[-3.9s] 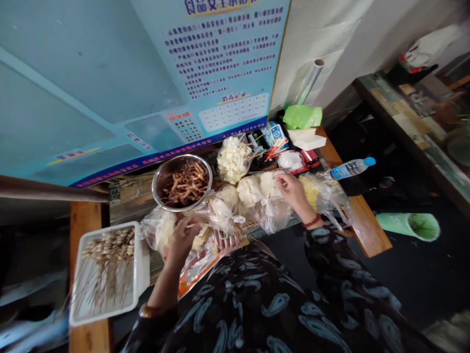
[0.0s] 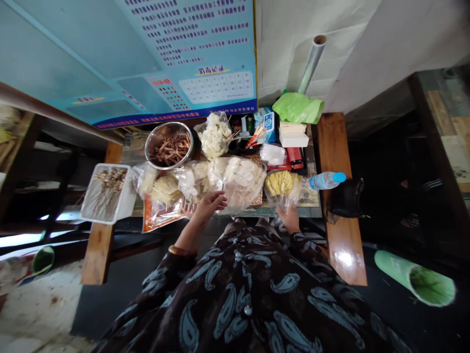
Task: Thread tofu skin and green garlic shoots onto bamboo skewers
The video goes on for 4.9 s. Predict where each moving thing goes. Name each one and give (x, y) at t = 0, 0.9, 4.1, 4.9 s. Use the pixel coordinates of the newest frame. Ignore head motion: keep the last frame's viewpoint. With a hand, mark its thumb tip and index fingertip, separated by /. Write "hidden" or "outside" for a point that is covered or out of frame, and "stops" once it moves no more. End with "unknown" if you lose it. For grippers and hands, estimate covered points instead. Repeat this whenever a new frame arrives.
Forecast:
left hand: (227, 196)/(226, 193) (221, 186)/(212, 173) (225, 163)/(220, 153) (183, 185)/(184, 178)
right hand: (278, 208)/(286, 203) (248, 178)/(254, 173) (273, 190)/(270, 187) (242, 180)/(244, 180)

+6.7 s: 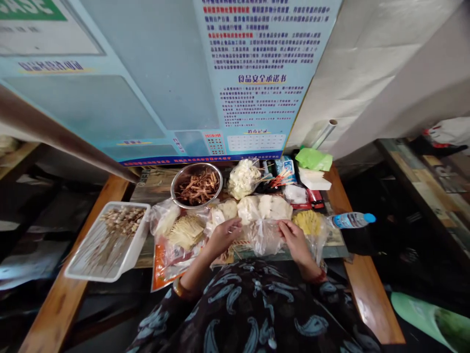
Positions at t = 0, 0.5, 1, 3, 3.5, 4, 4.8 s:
left hand: (241, 230)/(243, 222) (221, 233)/(225, 225) (210, 230)/(216, 221) (265, 239)/(266, 222) (262, 242)/(263, 226) (262, 250)/(263, 233) (253, 263)/(251, 246)
right hand: (280, 223)/(276, 225) (263, 219)/(263, 218) (251, 222)/(251, 223) (303, 238)/(295, 235) (298, 236)/(292, 234) (296, 238)/(289, 236) (280, 242)/(274, 233)

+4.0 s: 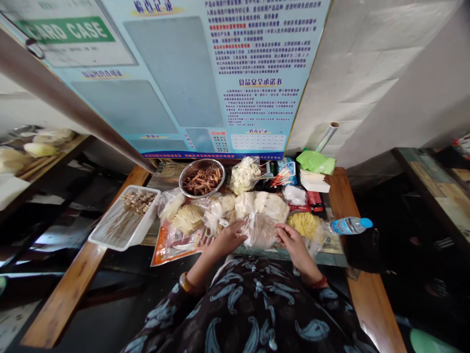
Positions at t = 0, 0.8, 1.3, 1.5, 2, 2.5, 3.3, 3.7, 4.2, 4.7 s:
left hand: (246, 236)/(249, 223) (235, 246)/(237, 233) (220, 241)/(225, 229) (207, 242)/(215, 231) (186, 240)/(194, 229) (189, 240)/(199, 230) (200, 239)/(208, 226) (184, 234)/(188, 223) (215, 228)/(218, 211) (217, 213)/(221, 214)
right hand: (277, 228)/(274, 228) (264, 232)/(261, 225) (256, 233)/(257, 227) (242, 229)/(245, 223) (215, 230)/(219, 230) (229, 231)/(230, 245) (232, 235)/(236, 229) (212, 234)/(212, 222) (213, 221)/(216, 228) (216, 217)/(222, 214)

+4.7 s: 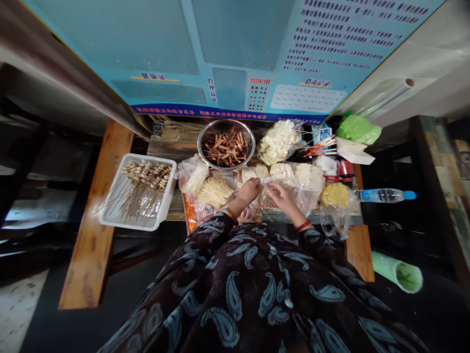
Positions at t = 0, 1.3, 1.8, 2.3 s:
clear plastic bag of skewered pale slices: (253, 179) (256, 191) stops
left hand: (258, 186)/(261, 186) (208, 208)/(207, 206) unknown
right hand: (267, 192)/(266, 187) (260, 188)/(264, 192) (262, 184)/(266, 187) (258, 198)/(261, 198)

